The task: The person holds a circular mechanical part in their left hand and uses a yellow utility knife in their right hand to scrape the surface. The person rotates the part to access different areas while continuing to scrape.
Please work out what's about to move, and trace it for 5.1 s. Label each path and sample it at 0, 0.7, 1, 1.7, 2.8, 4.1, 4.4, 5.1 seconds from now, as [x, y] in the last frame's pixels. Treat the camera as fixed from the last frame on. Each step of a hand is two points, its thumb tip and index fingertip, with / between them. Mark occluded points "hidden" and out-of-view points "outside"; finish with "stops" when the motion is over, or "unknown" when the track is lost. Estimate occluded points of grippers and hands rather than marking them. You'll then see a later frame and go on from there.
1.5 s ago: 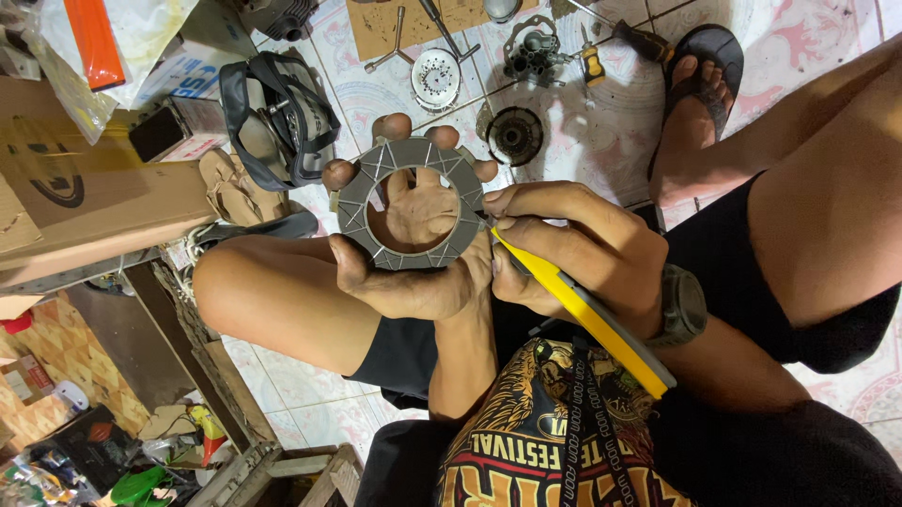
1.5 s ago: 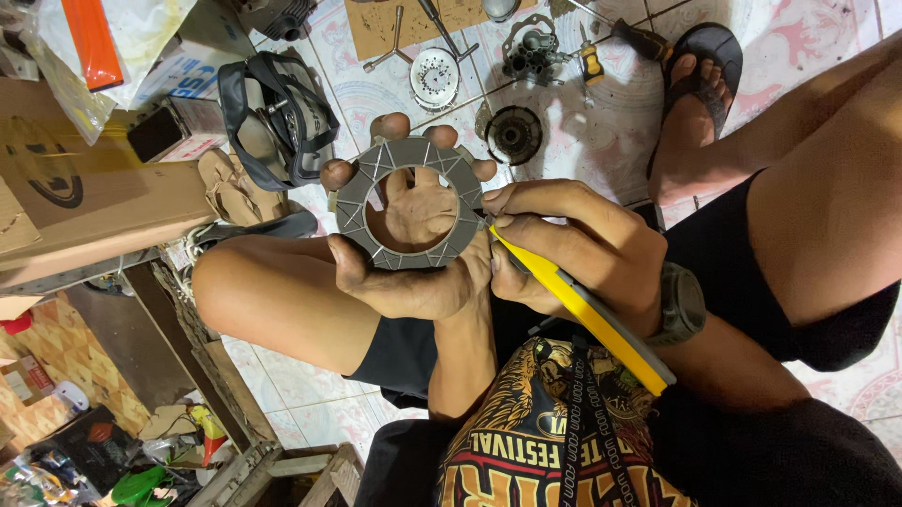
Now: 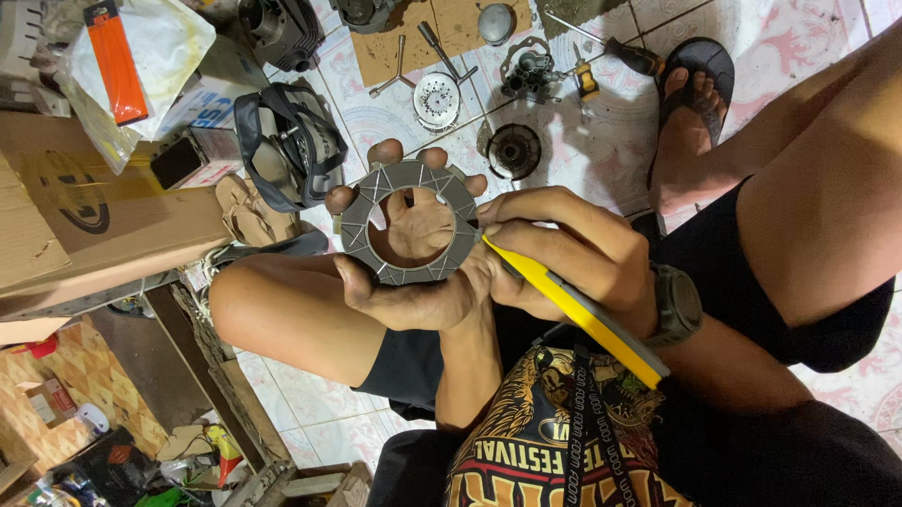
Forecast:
gray ring-shaped clutch friction plate: [409, 223] [412, 221] [409, 219] [412, 217] [419, 214] [423, 198] [429, 187] [438, 193]
yellow utility knife: [575, 306] [587, 340] [593, 352] [622, 313] [603, 289] [628, 283] [651, 233] [605, 238]
left hand: [345, 267]/[348, 207] [347, 269]/[350, 200] [344, 265]/[350, 197] [341, 262]/[352, 195] [347, 254]/[364, 185] [333, 236]/[379, 148] [346, 202]/[421, 110] [355, 195]/[456, 117]
right hand: [490, 273]/[491, 241] [533, 253]/[472, 218] [528, 261]/[492, 241] [526, 251]/[522, 237] [497, 257]/[517, 235] [513, 250]/[533, 229] [545, 232]/[541, 202] [501, 250]/[533, 211]

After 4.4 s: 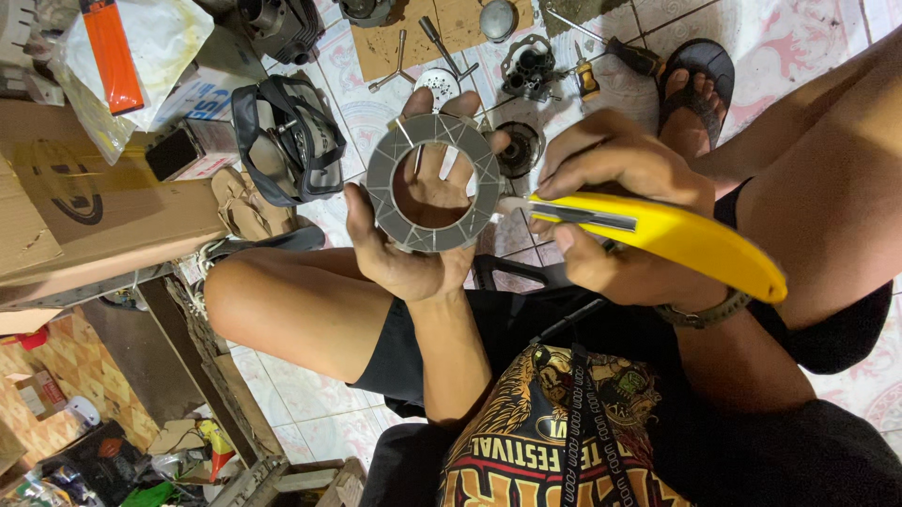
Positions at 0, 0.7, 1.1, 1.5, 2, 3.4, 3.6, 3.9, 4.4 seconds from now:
gray ring-shaped clutch friction plate: [433, 183] [442, 190] [444, 190] [443, 188] [424, 179] [405, 212] stops
yellow utility knife: [657, 234] [610, 238] [598, 255] [607, 257] [619, 266] [569, 303] stops
left hand: [349, 197]/[426, 106] [358, 191]/[461, 114] [357, 188]/[447, 145] [356, 190]/[460, 137] [352, 216]/[389, 114] [335, 259]/[346, 182] [337, 262]/[346, 181] [338, 263]/[342, 187] [339, 265]/[345, 191]
right hand: [551, 230]/[546, 200] [505, 248]/[538, 210] [503, 262]/[529, 220] [512, 262]/[526, 233] [523, 249]/[530, 216] [489, 266]/[496, 236] [489, 267]/[496, 240] [490, 279]/[497, 248] [491, 274]/[500, 245]

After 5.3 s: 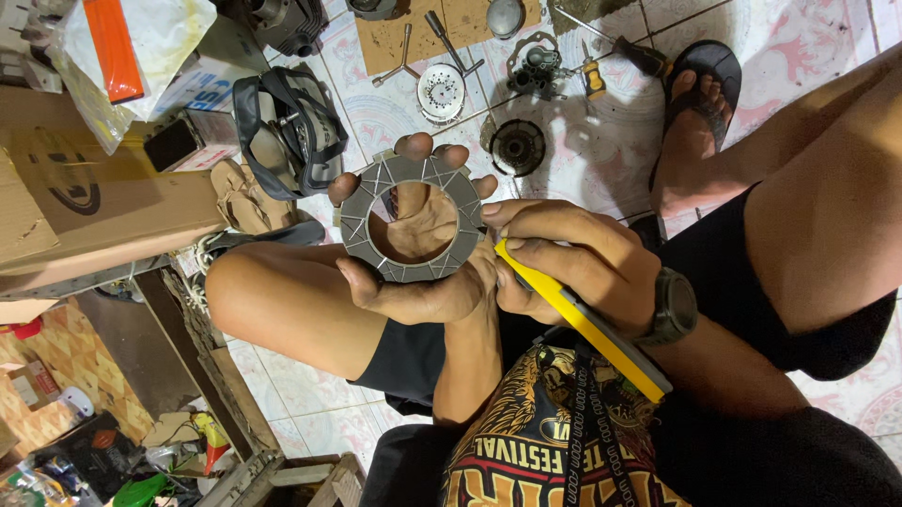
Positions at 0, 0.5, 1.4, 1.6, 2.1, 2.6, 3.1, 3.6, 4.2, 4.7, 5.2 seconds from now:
gray ring-shaped clutch friction plate: [410, 218] [412, 219] [417, 220] [421, 220] [409, 219] [407, 205] [440, 188] [450, 189] stops
yellow utility knife: [582, 315] [578, 308] [580, 306] [622, 304] [570, 279] [668, 292] [648, 254] [625, 252] [615, 271] [609, 275] [605, 281]
left hand: [345, 268]/[350, 191] [348, 269]/[351, 193] [355, 273]/[356, 194] [358, 271]/[361, 194] [342, 276]/[344, 192] [339, 256]/[336, 169] [349, 217]/[420, 118] [370, 193]/[447, 113] [376, 188]/[449, 118] [377, 183]/[452, 119] [379, 185]/[455, 124]
right hand: [497, 282]/[511, 254] [492, 277]/[506, 245] [498, 276]/[511, 241] [535, 275]/[565, 238] [519, 243]/[509, 186] [568, 234]/[566, 195] [530, 248]/[539, 211] [523, 237]/[537, 213] [520, 253]/[530, 226] stops

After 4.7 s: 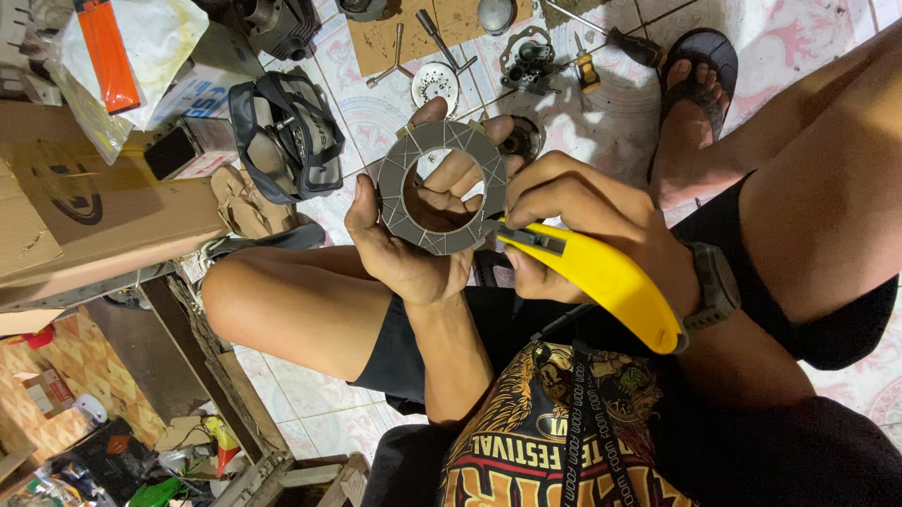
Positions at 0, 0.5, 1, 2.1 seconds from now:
yellow utility knife: [596, 273] [593, 279] [725, 231] [685, 222]
left hand: [364, 187]/[438, 120] [367, 188]/[441, 125] [353, 199]/[418, 108] [371, 226]/[382, 139]
right hand: [507, 253]/[517, 222] [509, 256]/[514, 227] [573, 242]/[595, 197] [583, 195]/[597, 152]

